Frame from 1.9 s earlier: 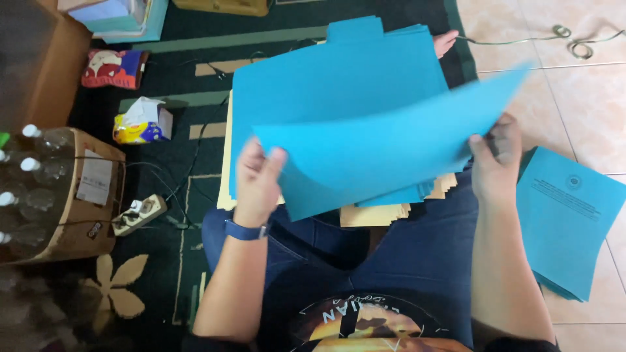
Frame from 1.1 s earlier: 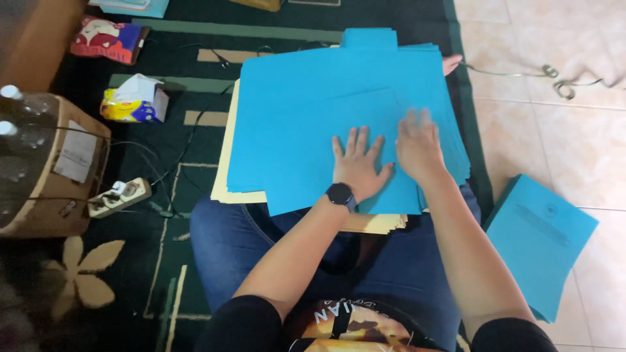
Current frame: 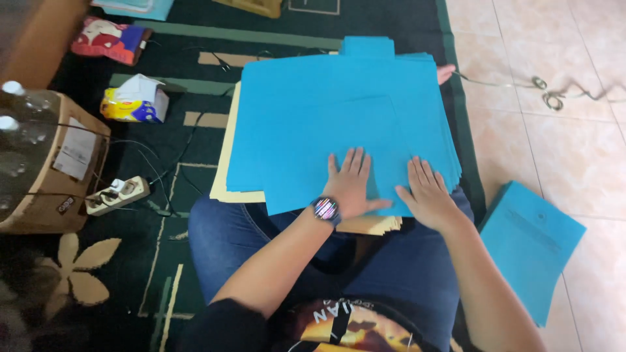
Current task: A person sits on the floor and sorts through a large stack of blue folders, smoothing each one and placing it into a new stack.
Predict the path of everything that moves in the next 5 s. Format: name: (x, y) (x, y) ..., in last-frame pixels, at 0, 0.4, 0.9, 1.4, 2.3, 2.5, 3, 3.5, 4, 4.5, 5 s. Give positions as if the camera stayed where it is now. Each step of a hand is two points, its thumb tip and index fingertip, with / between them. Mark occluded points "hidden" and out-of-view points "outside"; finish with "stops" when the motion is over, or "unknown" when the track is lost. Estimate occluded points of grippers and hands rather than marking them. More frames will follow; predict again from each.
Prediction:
blue paper folder: (337, 154) (335, 148) (497, 118) (594, 203) (523, 228) (528, 226) stops
blue paper folder: (318, 80) (318, 80) (318, 80) (318, 80) (318, 80) (318, 80) (318, 80) (339, 122) (328, 122) (333, 116) (335, 123)
left hand: (389, 205)/(367, 157) (310, 196)/(326, 174) (404, 188)/(417, 184) (524, 215)/(520, 191) (479, 247)/(461, 228) (486, 246)/(468, 229) (526, 243)/(537, 237) (376, 203)/(377, 165) (373, 204)/(367, 163) (364, 172)/(369, 162) (369, 178)/(371, 166)
right hand: (398, 188)/(411, 164) (434, 168)/(426, 150) (475, 194)/(482, 177) (613, 286)/outside (539, 278)/(560, 279) (540, 278)/(558, 275) (546, 260)/(568, 252) (402, 198)/(402, 174) (404, 182)/(400, 177) (384, 178)/(376, 167) (371, 197)/(377, 177)

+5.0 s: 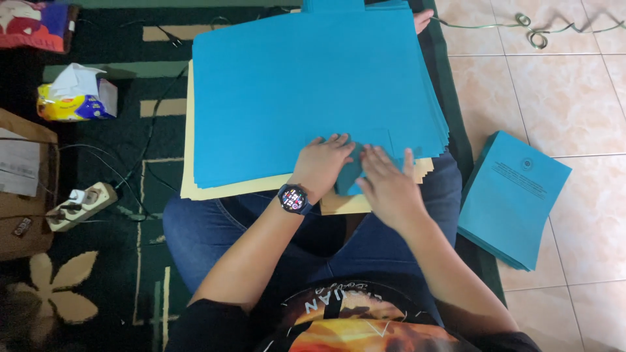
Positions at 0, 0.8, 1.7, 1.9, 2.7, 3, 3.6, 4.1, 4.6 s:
blue paper folder: (313, 98) (290, 87) (279, 87) (279, 86) (291, 82) (290, 78) (407, 122) (334, 95) (336, 108)
left hand: (355, 159)/(356, 144) (342, 155)/(359, 129) (357, 170)/(364, 146) (354, 165)/(366, 132) (354, 162)/(365, 141) (356, 154)/(367, 135) (311, 158)/(322, 151) (251, 73)/(242, 56) (328, 118)/(318, 84)
right hand: (358, 180)/(363, 157) (394, 158)/(455, 123) (388, 128)/(377, 121) (363, 153)/(369, 139) (369, 48)/(382, 26) (377, 83)/(379, 60) (466, 111)/(508, 84) (411, 98)/(429, 81) (387, 102)/(387, 79)

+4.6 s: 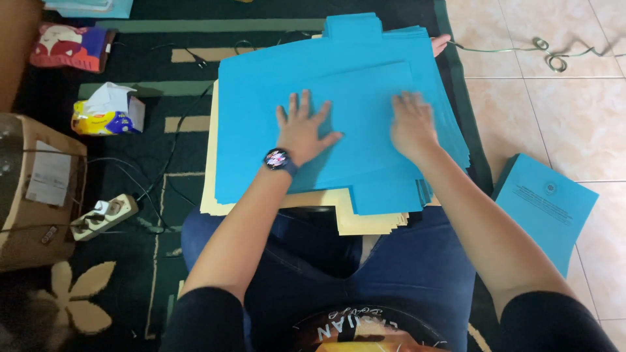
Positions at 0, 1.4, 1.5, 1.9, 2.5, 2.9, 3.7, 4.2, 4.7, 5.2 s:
blue paper folder: (347, 127) (346, 125) (341, 122) (328, 114) (349, 116) (348, 130) (457, 133) (603, 182) (548, 212) (530, 212)
left hand: (339, 136)/(329, 104) (310, 142)/(301, 117) (303, 135)/(289, 112) (305, 91)/(287, 68) (317, 142)/(308, 115) (330, 182)/(317, 151) (329, 168)/(342, 161) (519, 207)/(516, 200) (487, 226)/(480, 217) (481, 236)/(467, 217)
right hand: (396, 120)/(396, 98) (368, 152)/(382, 119) (389, 141)/(406, 110) (331, 86)/(340, 58) (401, 121)/(420, 91) (421, 136)/(446, 118) (444, 163)/(445, 144) (621, 252)/outside (575, 264)/(582, 254) (555, 257)/(570, 254)

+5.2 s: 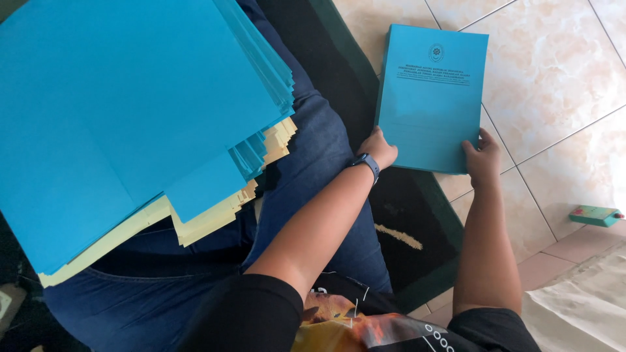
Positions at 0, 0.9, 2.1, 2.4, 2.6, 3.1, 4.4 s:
blue paper folder: (432, 100) (423, 100) (381, 130) stops
blue paper folder: (127, 108) (127, 108) (100, 120) (96, 112) (109, 110) (116, 111) (64, 141)
left hand: (391, 147)/(376, 129) (391, 144)/(372, 119) (148, 198)/(138, 171) (170, 191)/(160, 168) (183, 186)/(170, 159) (173, 188)/(169, 163) (166, 182)/(139, 142)
right hand: (465, 140)/(482, 128) (453, 150)/(476, 140) (191, 159)/(190, 138) (185, 203)/(162, 182) (201, 202)/(183, 166) (183, 219)/(174, 181) (189, 176)/(178, 153)

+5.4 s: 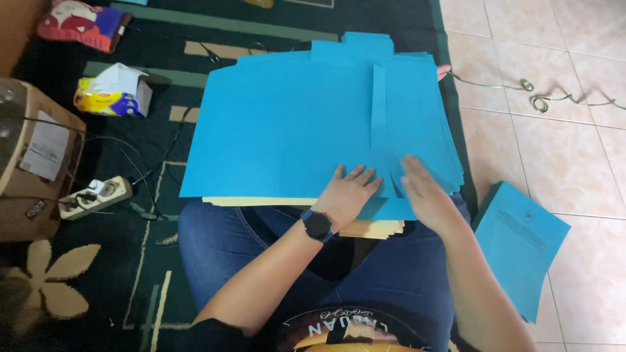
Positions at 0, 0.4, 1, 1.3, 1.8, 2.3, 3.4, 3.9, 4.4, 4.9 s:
blue paper folder: (298, 129) (447, 193) (347, 138) (350, 140) (346, 138) (347, 144) (361, 144) (481, 168) (615, 248) (504, 244)
left hand: (364, 197)/(380, 179) (371, 224)/(389, 224) (283, 113)/(279, 108) (343, 153)/(329, 117) (324, 126)/(312, 104) (324, 134)/(311, 110) (330, 203)/(342, 163) (369, 175)/(392, 168) (530, 246)/(531, 247) (461, 262)/(447, 244)
right hand: (406, 180)/(404, 162) (476, 197)/(497, 172) (411, 143)/(427, 126) (413, 143)/(418, 124) (373, 112)/(385, 91) (397, 144)/(408, 121) (445, 186)/(445, 164) (470, 215)/(523, 199) (617, 323)/(625, 304) (532, 299)/(538, 294)

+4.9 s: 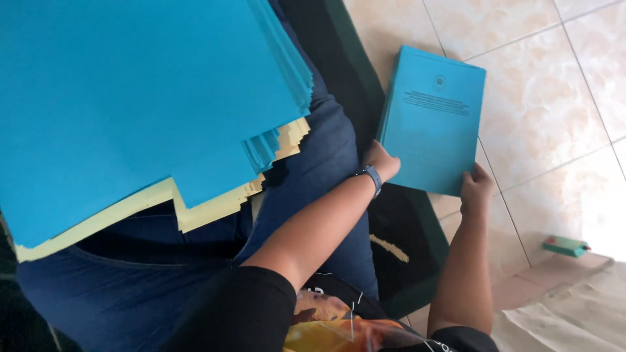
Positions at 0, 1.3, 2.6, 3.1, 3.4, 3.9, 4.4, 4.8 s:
blue paper folder: (433, 120) (433, 120) (406, 153) stops
blue paper folder: (137, 98) (137, 98) (72, 139) (55, 140) (60, 141) (53, 136) (75, 125) (77, 128)
left hand: (394, 159)/(378, 144) (385, 168)/(386, 152) (205, 222)/(185, 175) (203, 223)/(175, 173) (205, 221)/(166, 168) (202, 232)/(140, 165) (195, 183)/(189, 157) (178, 186)/(184, 171)
right hand: (467, 172)/(474, 162) (439, 194)/(456, 172) (240, 212)/(210, 163) (228, 211)/(198, 162) (229, 214)/(198, 164) (229, 169)/(226, 158) (225, 173)/(212, 149) (217, 163)/(208, 151)

